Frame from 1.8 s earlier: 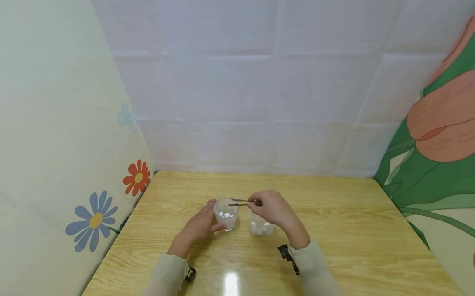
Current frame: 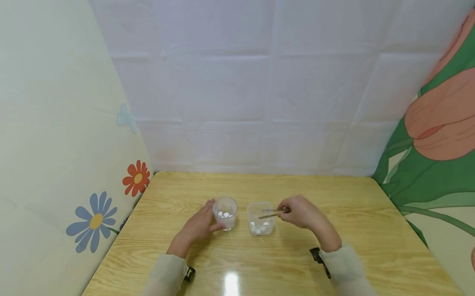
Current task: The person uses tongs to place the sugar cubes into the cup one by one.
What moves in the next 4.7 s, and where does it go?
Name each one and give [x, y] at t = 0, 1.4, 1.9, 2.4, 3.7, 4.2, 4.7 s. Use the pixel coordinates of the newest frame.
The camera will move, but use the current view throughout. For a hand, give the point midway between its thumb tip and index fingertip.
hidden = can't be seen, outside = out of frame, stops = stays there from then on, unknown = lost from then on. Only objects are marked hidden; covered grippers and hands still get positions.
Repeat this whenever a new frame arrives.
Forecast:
metal tongs: [275, 212] [267, 217] [267, 217] [265, 217] [271, 213] [272, 211] [271, 208]
white sugar cube: [252, 224] [252, 224] [252, 224] [253, 222] [256, 216] [257, 213] [254, 209]
right hand: [280, 217] [273, 221] [272, 222] [270, 222] [276, 218] [278, 215] [276, 211]

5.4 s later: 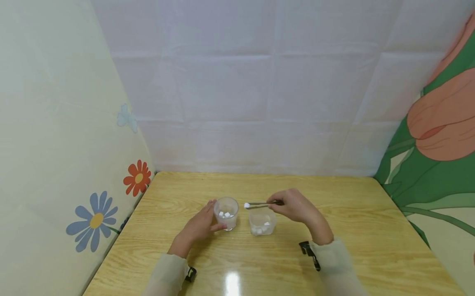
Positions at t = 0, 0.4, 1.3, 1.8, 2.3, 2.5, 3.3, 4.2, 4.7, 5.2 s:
metal tongs: [265, 204] [258, 204] [247, 205] [242, 208] [239, 209] [238, 209] [236, 209] [252, 201] [266, 203] [276, 209]
white sugar cube: [246, 206] [240, 206] [230, 207] [226, 209] [224, 211] [224, 211] hidden hidden hidden hidden
right hand: [271, 208] [263, 207] [251, 210] [247, 212] [243, 213] [242, 213] [241, 212] [256, 206] [271, 208] [281, 213]

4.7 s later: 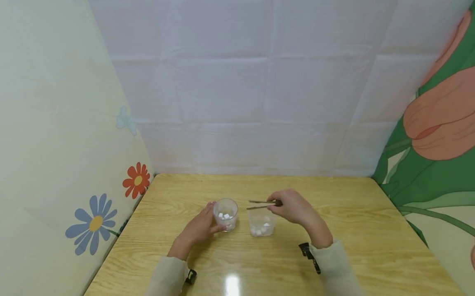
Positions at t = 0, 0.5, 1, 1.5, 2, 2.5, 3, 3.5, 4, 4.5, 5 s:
metal tongs: [264, 204] [274, 210] [275, 215] [272, 218] [268, 220] stops
right hand: [270, 208] [280, 214] [281, 219] [277, 222] [273, 226] [272, 227] stops

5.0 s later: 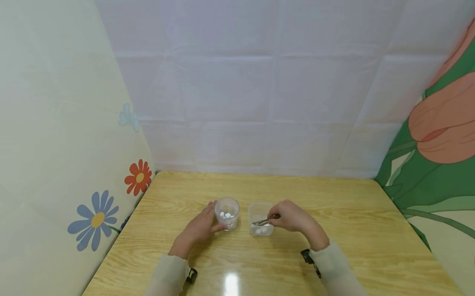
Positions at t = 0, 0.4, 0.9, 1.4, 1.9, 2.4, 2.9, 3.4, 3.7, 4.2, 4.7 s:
metal tongs: [266, 220] [270, 218] [272, 215] [272, 212] [268, 208] [260, 207] [252, 206] [248, 207] [245, 208] [242, 210] [239, 210]
white sugar cube: [253, 225] [254, 220] [255, 217] [252, 212] [248, 209] [240, 207] [233, 206] [229, 207] [227, 209] [224, 210] [222, 211]
right hand: [271, 224] [275, 222] [277, 219] [277, 215] [273, 213] [265, 210] [257, 211] [251, 211] [249, 212] [246, 213] [243, 214]

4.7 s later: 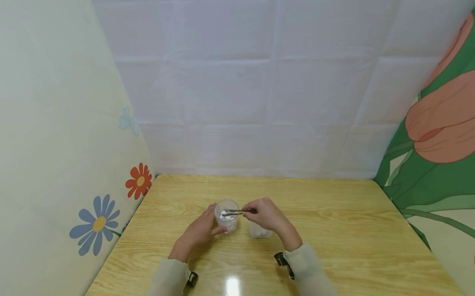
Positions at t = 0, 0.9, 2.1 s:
metal tongs: [240, 211] [238, 212] [262, 207]
right hand: [244, 216] [243, 217] [266, 211]

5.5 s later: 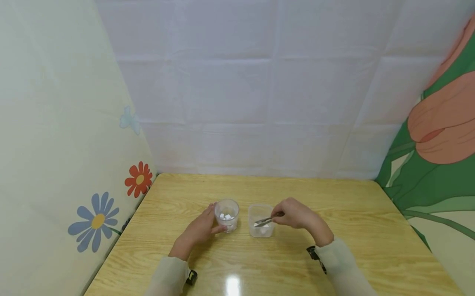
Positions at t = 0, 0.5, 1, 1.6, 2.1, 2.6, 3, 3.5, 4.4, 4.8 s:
metal tongs: [269, 219] [271, 216] [271, 212] [270, 209] [266, 206] [260, 204] [253, 205] [247, 206] [240, 211] [238, 212]
white sugar cube: [256, 224] [256, 221] [254, 215] [252, 211] [247, 208] [240, 207] [234, 207] [230, 208] [224, 213] [222, 215]
right hand: [275, 223] [276, 220] [276, 216] [275, 212] [272, 209] [265, 208] [257, 209] [251, 210] [244, 215] [242, 215]

